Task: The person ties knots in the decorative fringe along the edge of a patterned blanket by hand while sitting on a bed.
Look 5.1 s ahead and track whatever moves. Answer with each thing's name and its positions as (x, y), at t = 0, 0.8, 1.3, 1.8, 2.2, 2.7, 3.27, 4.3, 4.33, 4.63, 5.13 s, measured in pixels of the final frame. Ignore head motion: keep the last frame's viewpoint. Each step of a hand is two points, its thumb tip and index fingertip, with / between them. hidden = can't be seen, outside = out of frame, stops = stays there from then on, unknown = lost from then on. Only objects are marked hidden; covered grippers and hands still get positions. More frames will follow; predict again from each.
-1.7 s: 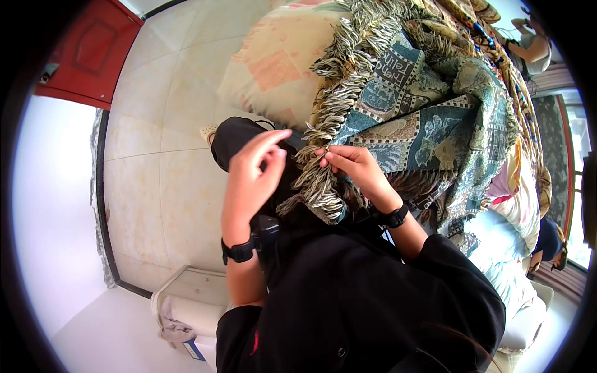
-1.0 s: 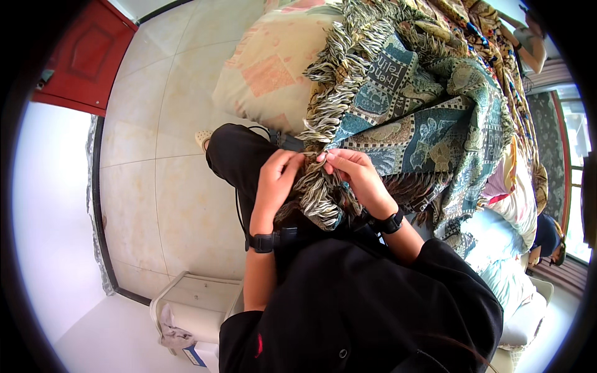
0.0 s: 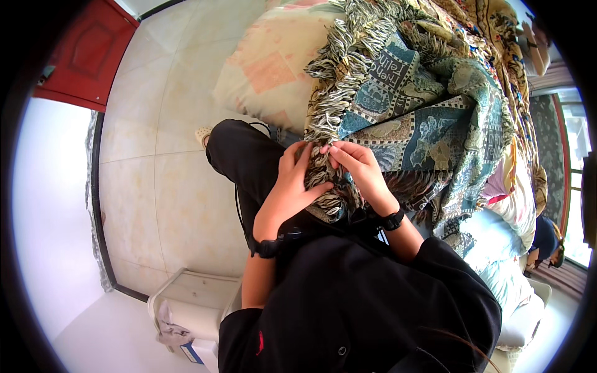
gray and cream blanket fringe strands: (321, 152) (324, 155) (327, 152) (325, 153) (329, 152) (331, 157) (333, 169) (328, 156) stops
left hand: (325, 181)/(312, 142) (323, 160)/(312, 138) (334, 166)/(319, 138) (325, 157)/(326, 143) (328, 157)/(320, 151) (330, 160)/(331, 166) (330, 163)/(333, 163) (320, 160)/(327, 154) (321, 161)/(327, 156) (321, 162)/(327, 155) (322, 165)/(322, 157)
right hand: (333, 147)/(322, 151) (332, 153)/(326, 161) (334, 149)/(324, 151) (333, 153)/(321, 153) (341, 151)/(339, 145) (340, 156)/(338, 151) (341, 175)/(345, 171) (343, 151)/(332, 149) (342, 152)/(333, 150) (333, 160)/(330, 154) (329, 163)/(333, 162)

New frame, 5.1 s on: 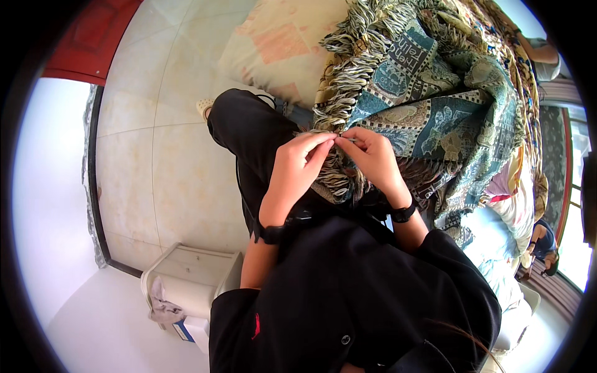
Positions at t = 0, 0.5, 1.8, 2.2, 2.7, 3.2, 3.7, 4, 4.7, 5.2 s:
left hand: (332, 142)/(332, 134) (326, 137)/(316, 140) (332, 150)/(325, 149) (334, 154)/(328, 146) (341, 143)/(334, 131) (338, 140)/(335, 137) (337, 139)/(333, 136) (336, 141)/(337, 142) (335, 145)/(335, 141) (339, 145)/(335, 143)
right hand: (339, 141)/(342, 139) (339, 140)/(339, 143) (340, 138)/(328, 138) (333, 141)/(333, 144) (349, 143)/(347, 134) (352, 140)/(350, 129) (352, 146)/(356, 145) (342, 161)/(344, 156) (346, 144)/(343, 135) (348, 143)/(350, 139)

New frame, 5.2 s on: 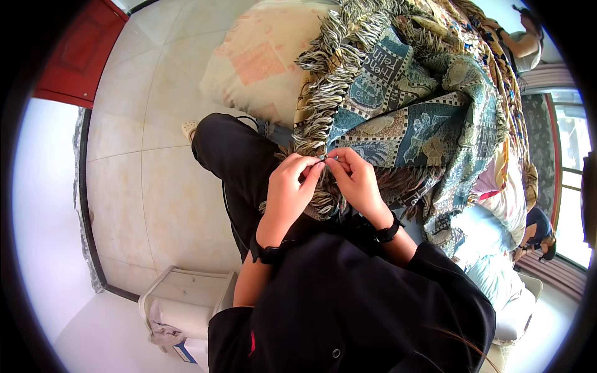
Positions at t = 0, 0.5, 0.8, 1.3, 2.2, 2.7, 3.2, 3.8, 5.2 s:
right hand: (329, 159)/(331, 155) (326, 157)/(322, 164) (331, 156)/(324, 163) (323, 157)/(318, 160) (324, 165)/(328, 155) (323, 165)/(326, 156) (324, 162)/(324, 153) (332, 164)/(336, 162) (333, 168)/(331, 142)

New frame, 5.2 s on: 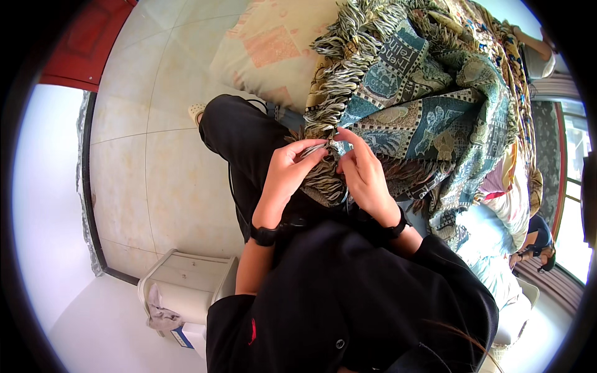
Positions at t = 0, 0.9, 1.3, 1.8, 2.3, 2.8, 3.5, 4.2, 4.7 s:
right hand: (344, 155)/(344, 128) (334, 154)/(333, 126) (335, 149)/(340, 137) (333, 150)/(335, 150) (333, 146)/(332, 144) (330, 152)/(331, 152) (333, 154)/(334, 146) (338, 150)/(342, 141) (348, 150)/(349, 145)

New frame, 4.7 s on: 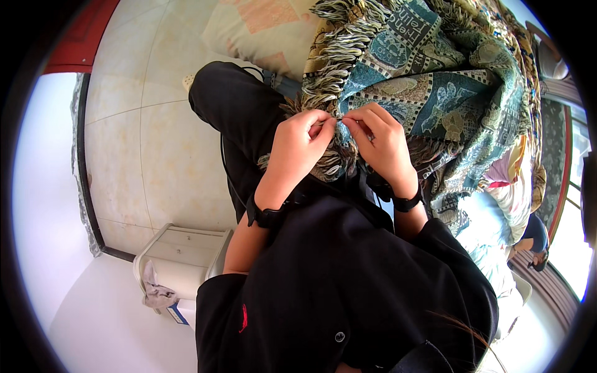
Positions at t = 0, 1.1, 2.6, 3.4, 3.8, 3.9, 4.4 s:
gray and cream blanket fringe strands: (339, 119) (335, 119) (331, 129) (336, 133) (328, 119) (326, 118) (331, 120)
left hand: (333, 121)/(328, 120) (330, 124)/(329, 122) (329, 133)/(322, 134) (332, 143)/(327, 141) (316, 132)/(319, 114) (312, 133)/(315, 107) (319, 134)/(316, 104)
right hand: (349, 121)/(350, 115) (346, 124)/(346, 113) (336, 126)/(339, 127) (342, 125)/(338, 132) (335, 130)/(333, 127) stops

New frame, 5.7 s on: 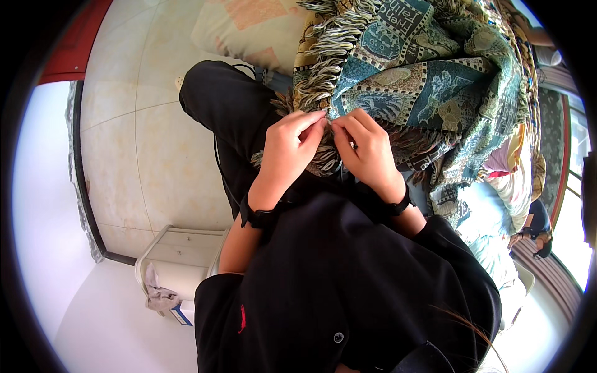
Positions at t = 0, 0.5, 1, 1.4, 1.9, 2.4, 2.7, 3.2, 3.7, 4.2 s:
right hand: (337, 128)/(336, 123) (331, 136)/(337, 134) (329, 136)/(333, 132) (336, 131)/(339, 127) (326, 137)/(329, 133) (329, 137)/(335, 134) (337, 128)/(337, 115) (334, 117)/(328, 105) (335, 118)/(329, 113) (337, 127)/(328, 110)

